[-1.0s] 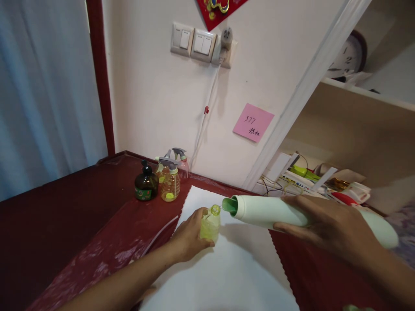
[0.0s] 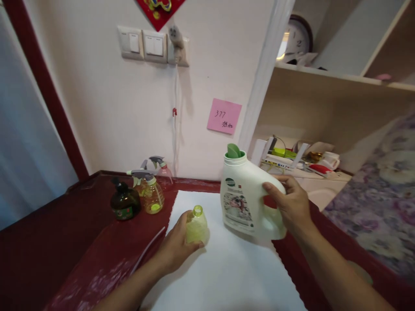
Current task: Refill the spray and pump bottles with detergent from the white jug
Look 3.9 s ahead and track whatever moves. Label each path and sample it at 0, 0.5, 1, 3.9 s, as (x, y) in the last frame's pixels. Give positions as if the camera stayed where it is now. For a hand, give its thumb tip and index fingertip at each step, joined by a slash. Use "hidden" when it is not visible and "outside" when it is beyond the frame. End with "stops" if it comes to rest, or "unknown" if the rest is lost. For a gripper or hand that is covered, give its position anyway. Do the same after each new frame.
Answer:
white detergent jug: (250, 199) (236, 200) stops
yellow translucent spray bottle: (197, 227) (196, 225) (197, 226) (193, 236)
left hand: (201, 242)/(194, 213) (200, 238)/(192, 210) (207, 247)/(184, 203) (199, 242)/(183, 219)
right hand: (262, 183)/(268, 180) (252, 189)/(253, 188) (255, 236)/(253, 225) (275, 255)/(273, 238)

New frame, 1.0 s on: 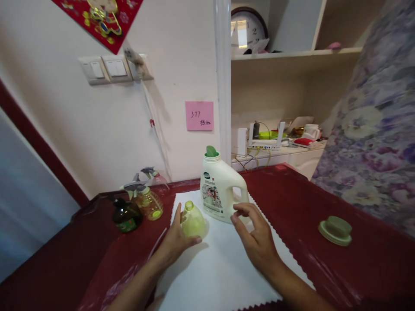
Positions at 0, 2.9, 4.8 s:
yellow translucent spray bottle: (193, 221) (187, 230) (193, 223)
gray and pink trigger spray head: hidden (256, 210) (184, 197)
left hand: (202, 236)/(179, 205) (192, 232)/(177, 218) (200, 233)/(189, 209)
right hand: (236, 215)/(234, 207) (234, 223)/(235, 210) (186, 216)/(180, 207)

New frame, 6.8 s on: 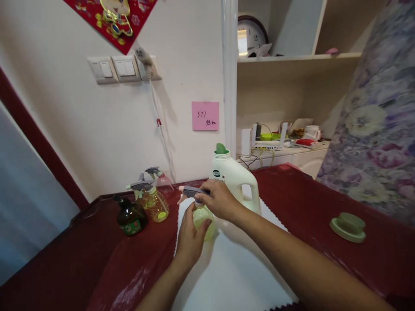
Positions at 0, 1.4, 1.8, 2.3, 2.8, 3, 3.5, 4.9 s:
left hand: (206, 218)/(198, 202) (205, 198)/(198, 196) (205, 200)/(201, 194) (203, 201)/(203, 197) (206, 201)/(202, 196) (205, 202)/(203, 195) (205, 201)/(204, 196) (200, 204)/(198, 196)

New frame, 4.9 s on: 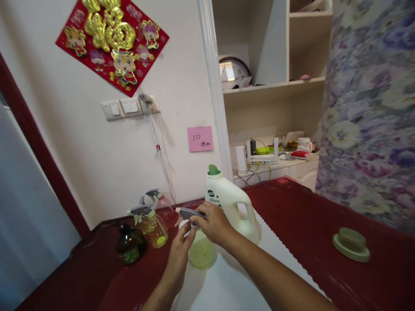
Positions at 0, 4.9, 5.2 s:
yellow translucent spray bottle: (202, 251) (269, 195) (269, 195)
gray and pink trigger spray head: (189, 214) (266, 175) (266, 175)
dark green round bottle: (131, 247) (169, 280) (205, 280)
black pump head with white tube: (124, 229) (150, 254) (193, 256)
left hand: (196, 227)/(196, 218) (180, 291)/(166, 255) (219, 310)/(200, 254)
right hand: (191, 217)/(196, 220) (219, 310)/(215, 281) (219, 308)/(219, 256)

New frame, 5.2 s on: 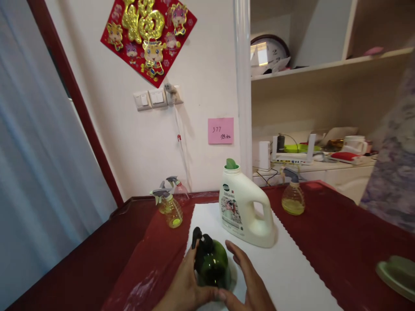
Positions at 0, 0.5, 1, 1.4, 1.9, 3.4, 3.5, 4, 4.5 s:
white detergent jug: (244, 206) (244, 206) (244, 206) (244, 206) (244, 206) (244, 206) (244, 206) (245, 211) (251, 217)
dark green round bottle: (211, 263) (219, 270) (220, 271) (219, 271) (220, 273) (215, 269) (214, 268) (213, 263) (209, 259)
black pump head with white tube: (203, 240) (208, 245) (207, 230) (195, 221) (163, 218) (144, 251) stops
left hand: (222, 294)/(210, 240) (207, 277)/(209, 235) (206, 236)/(209, 223) (194, 225)/(197, 212) (155, 216)/(161, 210) unknown
right hand: (223, 291)/(228, 246) (221, 295)/(223, 245) (220, 294)/(221, 246) (222, 296)/(222, 246) (223, 294)/(223, 248) (258, 218)/(266, 195) (259, 199)/(267, 185) (248, 197)/(256, 197) (250, 197)/(263, 192)

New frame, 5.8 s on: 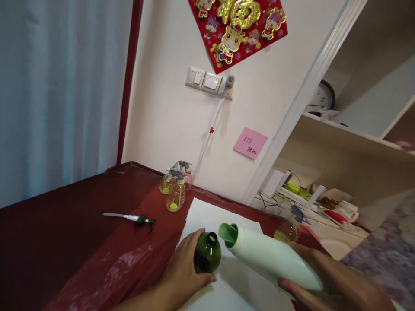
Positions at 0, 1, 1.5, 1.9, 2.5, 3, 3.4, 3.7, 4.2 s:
white detergent jug: (282, 261) (298, 263) (298, 263) (298, 262) (299, 263) (299, 262) (300, 262) stops
right hand: (289, 276)/(287, 249) (284, 277)/(283, 249) (287, 275)/(283, 247) (284, 272)/(282, 245) (285, 271)/(279, 242) (287, 273)/(281, 244) (286, 272)/(282, 243) (287, 273)/(283, 244) (291, 274)/(285, 245)

